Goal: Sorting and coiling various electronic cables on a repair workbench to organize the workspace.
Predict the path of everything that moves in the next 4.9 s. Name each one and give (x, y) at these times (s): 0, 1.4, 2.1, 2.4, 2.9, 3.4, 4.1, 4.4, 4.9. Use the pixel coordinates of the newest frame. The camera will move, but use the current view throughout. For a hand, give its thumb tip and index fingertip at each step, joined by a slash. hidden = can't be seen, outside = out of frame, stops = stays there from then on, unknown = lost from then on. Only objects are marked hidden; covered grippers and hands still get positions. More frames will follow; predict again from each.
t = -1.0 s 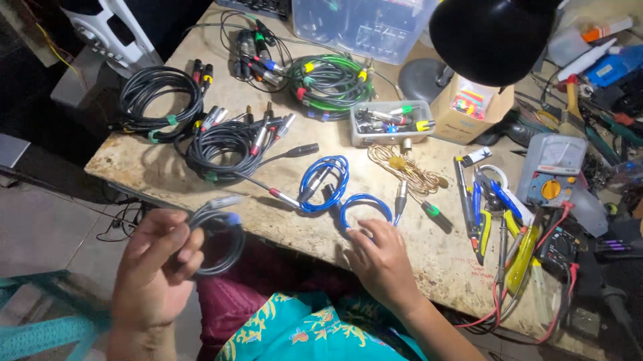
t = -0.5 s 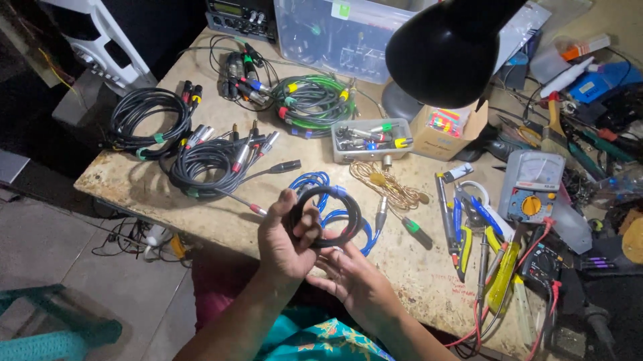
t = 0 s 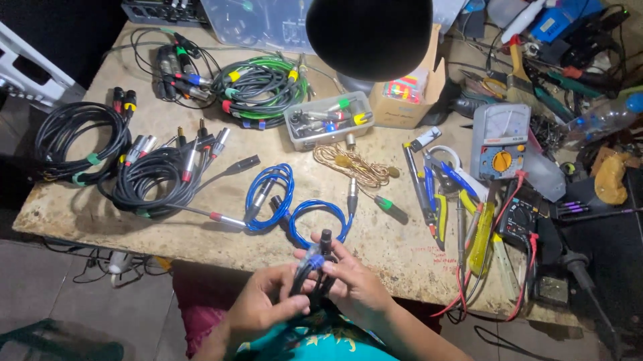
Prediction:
small black coiled cable with blue tie: (313, 275) (376, 251) hidden hidden hidden hidden (385, 242) stops
blue coiled XLR cable: (269, 198) (257, 196) (234, 189) stops
blue coiled XLR cable: (318, 223) (318, 223) (316, 226) (324, 229) (329, 240) (307, 228) (301, 241) (309, 252) (308, 250)
left hand: (308, 301)/(280, 304) (221, 192)/(236, 187) (280, 205)/(267, 204) (302, 214)/(284, 204) (322, 247)/(301, 213) (298, 223)/(288, 223) (286, 233)/(291, 219) (296, 258)/(305, 210) (291, 230)/(306, 220)
right hand: (323, 265)/(314, 234) (373, 241)/(371, 209) (337, 204)/(343, 175) (332, 207)/(335, 183) (336, 193)/(340, 175) (329, 209)/(328, 186) (319, 238)/(310, 213) (323, 237)/(313, 214) (326, 245)/(317, 222)

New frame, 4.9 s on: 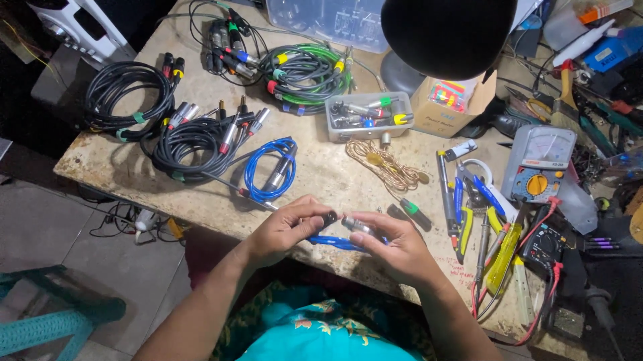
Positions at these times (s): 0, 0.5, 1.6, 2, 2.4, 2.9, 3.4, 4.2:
blue coiled XLR cable: (270, 169) (271, 164) (307, 199) (281, 172) (263, 156) (258, 147) (251, 154) (251, 154)
blue coiled XLR cable: (335, 241) (358, 252) (314, 208) (288, 182) (270, 166) (264, 154) (258, 161) (258, 161)
copper-colored wire bundle with brass discs: (388, 165) (388, 165) (388, 165) (388, 165) (388, 165) (399, 169) (441, 161) (336, 210)
left hand: (322, 218)/(337, 211) (291, 195)/(284, 175) (300, 192)/(306, 198) (268, 170)/(262, 164) (252, 154)/(242, 136) (270, 156)/(259, 139) (304, 182)/(306, 173) (331, 199)/(334, 194)
right hand: (353, 238)/(347, 215) (361, 241)/(354, 217) (329, 218)/(341, 190) (422, 180)/(422, 171) (413, 205)/(427, 194) (414, 168)/(412, 167) (451, 164)/(436, 165) (428, 185)/(427, 171)

